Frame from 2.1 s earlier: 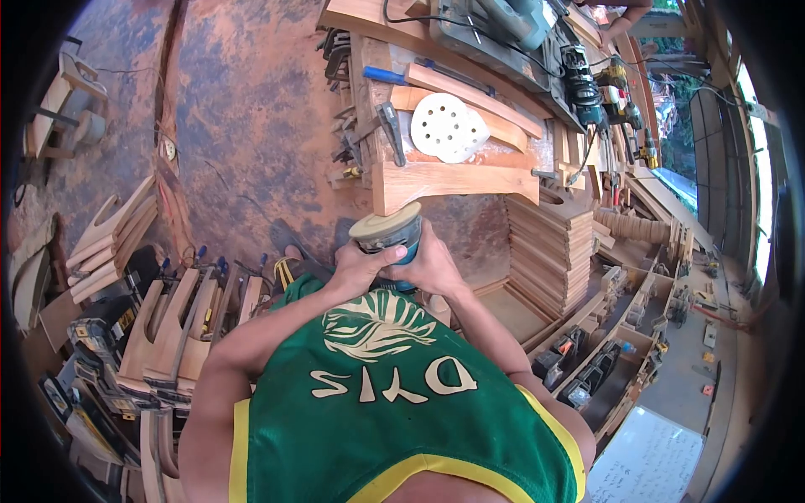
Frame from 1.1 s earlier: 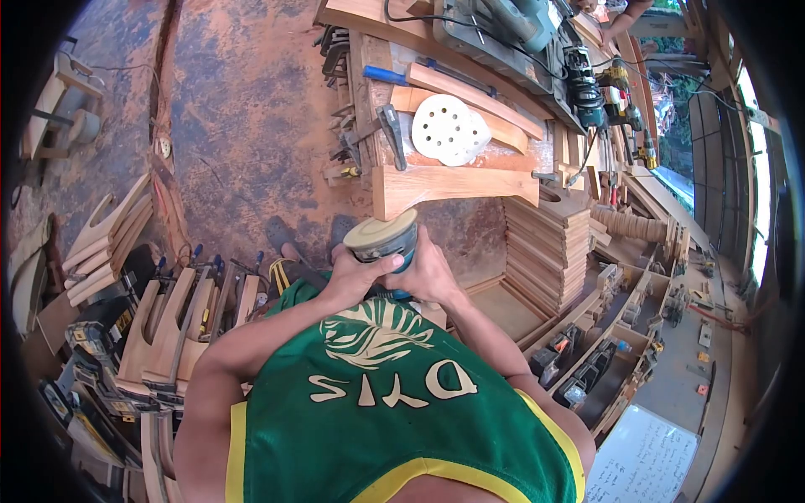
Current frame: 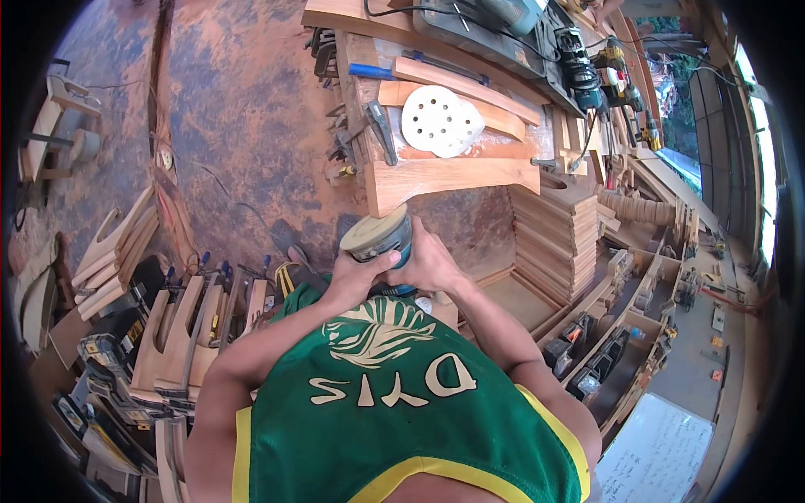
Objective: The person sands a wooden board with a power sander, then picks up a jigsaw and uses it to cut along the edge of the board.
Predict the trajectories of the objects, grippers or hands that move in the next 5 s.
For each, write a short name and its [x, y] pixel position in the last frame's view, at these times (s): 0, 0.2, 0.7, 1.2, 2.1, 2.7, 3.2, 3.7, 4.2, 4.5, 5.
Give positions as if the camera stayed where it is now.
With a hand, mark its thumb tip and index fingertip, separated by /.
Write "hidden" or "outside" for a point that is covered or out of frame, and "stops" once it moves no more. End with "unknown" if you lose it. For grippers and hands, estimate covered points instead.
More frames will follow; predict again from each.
teal and black orbital sander: [381, 241] [384, 241] [382, 243] [386, 239] [383, 239] [388, 235] [435, 270] [452, 270] [401, 265] [400, 250] [393, 250]
left hand: [396, 251]/[387, 225] [397, 252]/[387, 227] [394, 256]/[385, 232] [396, 253]/[386, 227] [397, 251]/[385, 226] [402, 245]/[393, 225] [445, 271]/[433, 256] [461, 279]/[447, 263] [423, 127]/[427, 102] [398, 167]/[404, 141] [385, 174]/[387, 151]
right hand: [388, 276]/[409, 226] [389, 274]/[411, 225] [390, 281]/[410, 233] [392, 274]/[412, 224] [387, 272]/[411, 223] [388, 268]/[412, 220] [428, 306]/[459, 265] [446, 289]/[473, 280] [403, 286]/[430, 269] [404, 271]/[432, 256] [399, 276]/[425, 259]

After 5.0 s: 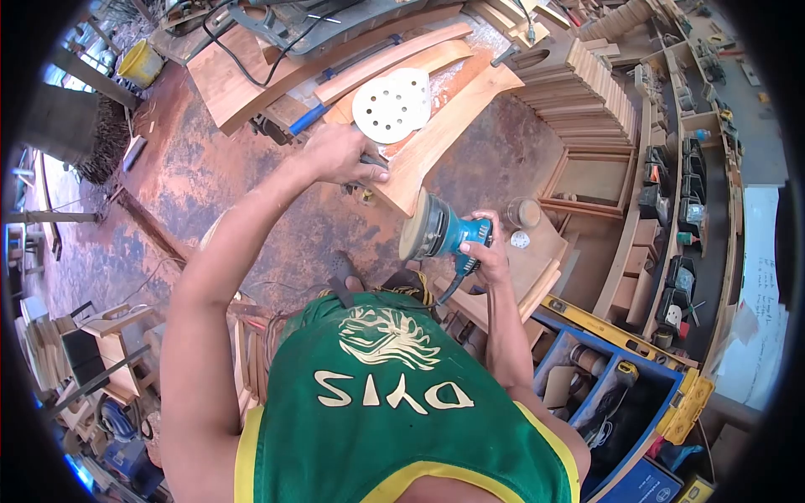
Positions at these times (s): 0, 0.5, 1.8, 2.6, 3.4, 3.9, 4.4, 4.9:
teal and black orbital sander: [443, 230] [441, 234] [444, 235] [451, 227] [455, 226] [452, 225] [465, 244] [206, 216]
left hand: [385, 183]/[372, 163] [386, 180]/[371, 163] [391, 182]/[373, 160] [388, 180]/[369, 160] [389, 181]/[371, 162] [387, 185]/[373, 167] [383, 183]/[374, 161] [271, 260]/[211, 225]
right hand: [461, 247]/[474, 216] [459, 249]/[470, 219] [455, 248]/[463, 218] [462, 243]/[470, 211] [464, 240]/[474, 207] [461, 240]/[469, 210] [478, 260]/[496, 232] [244, 238]/[247, 158]

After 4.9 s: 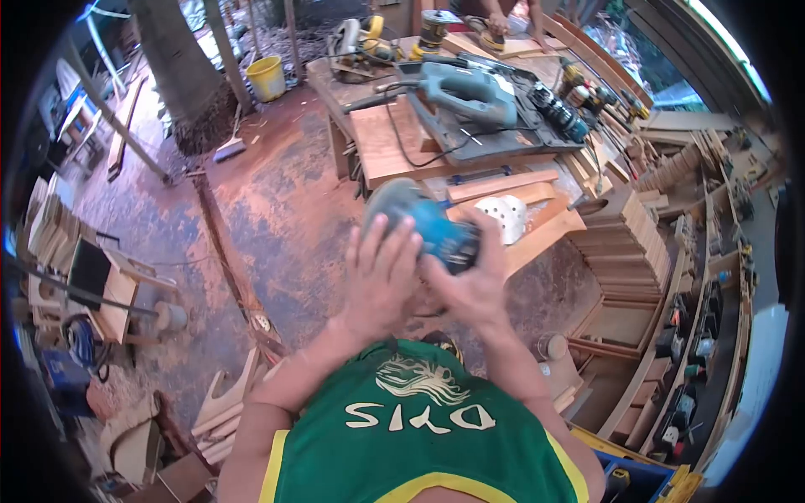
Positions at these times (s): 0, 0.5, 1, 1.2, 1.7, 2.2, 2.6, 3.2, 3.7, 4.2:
teal and black orbital sander: [425, 229] [287, 190] [282, 90] [301, 72] [332, 57] [382, 102] [388, 113] [377, 116] [406, 127] [379, 125]
grey-green corded jigsaw: [468, 93] [468, 93] [468, 93] [470, 94] [487, 73] [707, 268] outside [596, 444] [574, 388] [538, 361]
left hand: [423, 283]/[415, 237] [299, 198]/[277, 171] [297, 95]/[280, 74] [312, 80]/[301, 58] [337, 74]/[343, 51] [384, 116]/[390, 99] [392, 122]/[393, 106] [350, 108]/[359, 99] [478, 192]/[487, 176] [372, 134]/[364, 87]
right hand: [430, 256]/[462, 211] [333, 185]/[335, 141] [487, 109]/[482, 118] [491, 105]/[482, 107] [516, 77]/[516, 81] unknown

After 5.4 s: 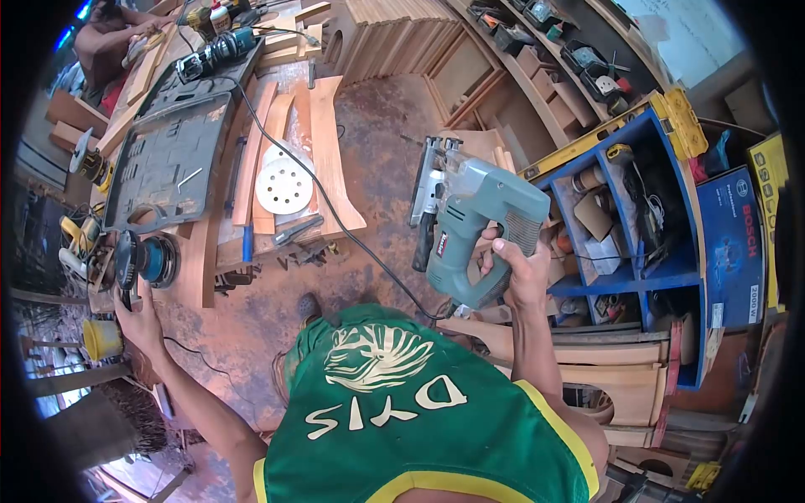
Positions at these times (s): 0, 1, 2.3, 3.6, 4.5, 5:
grey-green corded jigsaw: [479, 224] [463, 240] [409, 230] [371, 215] [367, 205] [368, 213]
teal and silver trim router: [216, 54] [216, 54] [216, 54] [216, 54] [233, 46] [189, 8]
left hand: [141, 283]/[117, 284] [420, 204]/[408, 223] [298, 196]/[294, 190] [158, 101]/[154, 99] [225, 61]/[228, 31] [194, 19]/[183, 2]
right hand: [495, 244]/[495, 228] [469, 274]/[474, 251] [420, 240]/[431, 225] [380, 215]/[392, 209] [366, 221]/[393, 214] [365, 215]/[388, 220]

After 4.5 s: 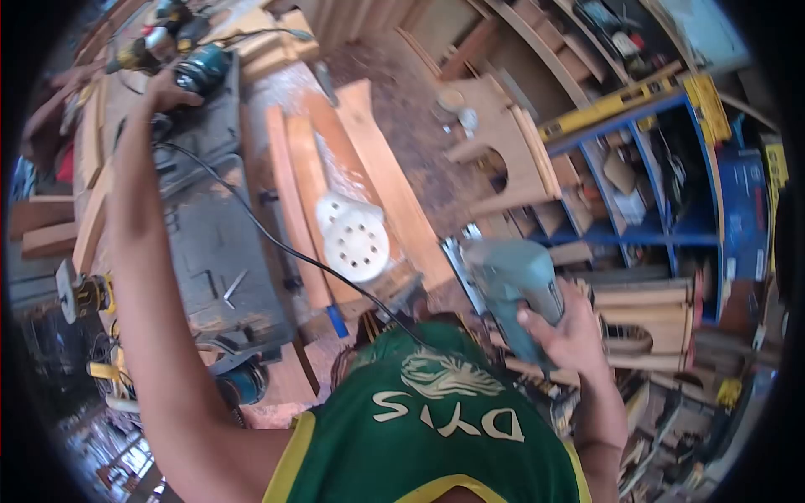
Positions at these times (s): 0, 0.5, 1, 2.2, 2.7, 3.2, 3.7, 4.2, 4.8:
grey-green corded jigsaw: [509, 289] [512, 297] [520, 292] [534, 304] [532, 324] [531, 331] [533, 316] [535, 319] [525, 316]
teal and silver trim router: [196, 75] [117, 57] [93, 163] [156, 271] hidden hidden hidden hidden hidden
left hand: [194, 100]/[180, 59] [130, 68]/[104, 53] [88, 198]/[75, 148] [355, 167]/[310, 123] [420, 247]/[369, 226] [417, 263]/[396, 254] [415, 262]/[394, 259] [416, 264]/[394, 262] [413, 267]/[396, 267]
right hand: [524, 315]/[534, 292] [521, 309]/[529, 298] [532, 313]/[535, 293] [545, 311]/[543, 292] [536, 323]/[543, 309] [531, 327]/[543, 318] [537, 313]/[549, 306] [532, 321]/[547, 312] [531, 318]/[543, 308]

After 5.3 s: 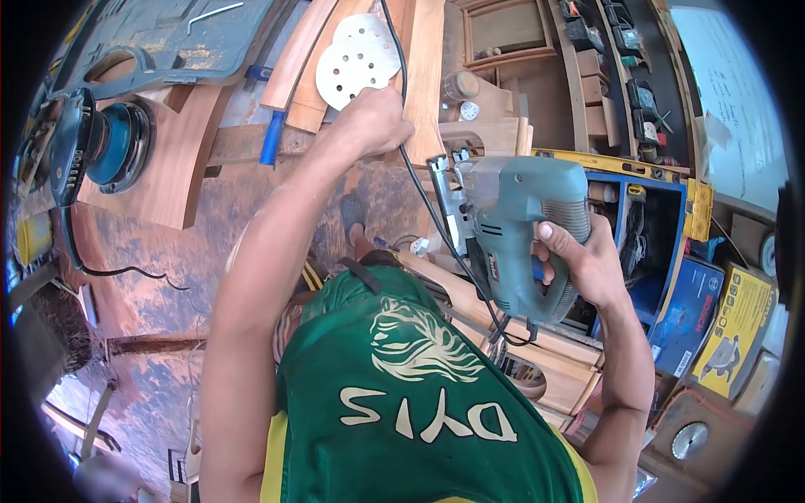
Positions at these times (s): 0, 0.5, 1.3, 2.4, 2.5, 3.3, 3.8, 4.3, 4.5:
left hand: [401, 126]/[381, 128] [397, 127]/[384, 127] [399, 125]/[387, 123] [422, 159]/[389, 147] [429, 174]/[393, 154] [429, 168]/[414, 149] [427, 167]/[419, 155] stops

